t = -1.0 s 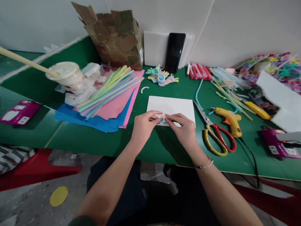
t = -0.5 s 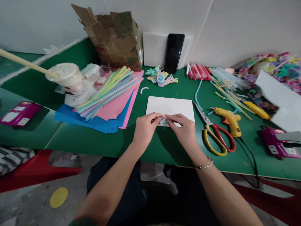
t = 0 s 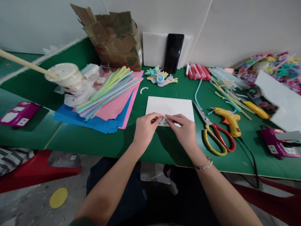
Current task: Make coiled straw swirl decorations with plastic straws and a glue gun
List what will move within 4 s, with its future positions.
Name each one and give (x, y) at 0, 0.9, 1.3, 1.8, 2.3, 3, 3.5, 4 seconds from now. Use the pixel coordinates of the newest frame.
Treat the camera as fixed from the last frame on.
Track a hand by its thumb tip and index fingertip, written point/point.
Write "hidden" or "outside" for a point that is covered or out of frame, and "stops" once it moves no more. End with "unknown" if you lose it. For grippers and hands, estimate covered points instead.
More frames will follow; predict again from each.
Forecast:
right hand: (168, 120)/(164, 116) (168, 119)/(165, 115) (168, 119)/(165, 115) (168, 119)/(165, 114) (168, 119)/(168, 110) (169, 118)/(167, 116) stops

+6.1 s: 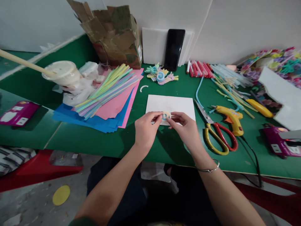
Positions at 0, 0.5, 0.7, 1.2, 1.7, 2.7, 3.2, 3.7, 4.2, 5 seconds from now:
left hand: (161, 116)/(164, 114) (160, 114)/(163, 107) (166, 115)/(166, 111) (164, 113)/(164, 111) (165, 115)/(165, 113) (165, 113)/(166, 116) (167, 115)/(166, 114) (165, 113)/(166, 114) (165, 113)/(165, 113) (166, 114)/(168, 115)
right hand: (167, 120)/(169, 114) (169, 116)/(169, 117) (170, 115)/(169, 115) (168, 117)/(167, 118) (171, 115)/(168, 116) (170, 116)/(168, 117) (173, 114)/(170, 115) (173, 114)/(169, 115) (172, 115)/(168, 117) (172, 117)/(167, 119)

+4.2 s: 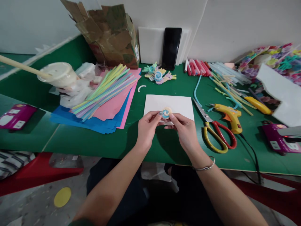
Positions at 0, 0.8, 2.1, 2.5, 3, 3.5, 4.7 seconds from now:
blue and yellow coiled straw swirl: (166, 114) (167, 114) (165, 115) (165, 114) (164, 114) (166, 113) (166, 123)
left hand: (163, 112)/(163, 113) (164, 113)/(166, 114) (163, 114)/(163, 115) (163, 113)/(163, 114) (161, 112)/(160, 112) (163, 114)/(162, 113) (162, 120)/(162, 121)

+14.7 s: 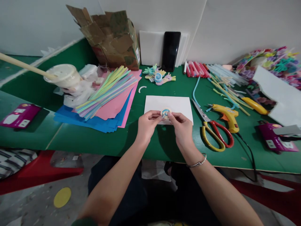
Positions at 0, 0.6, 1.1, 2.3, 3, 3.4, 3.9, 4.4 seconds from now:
right hand: (168, 113)/(168, 115) (168, 113)/(168, 115) (167, 113)/(168, 116) (168, 114)/(168, 117) (166, 115)/(166, 116) (175, 113)/(173, 110) (169, 116)/(168, 117) (224, 117)/(234, 120)

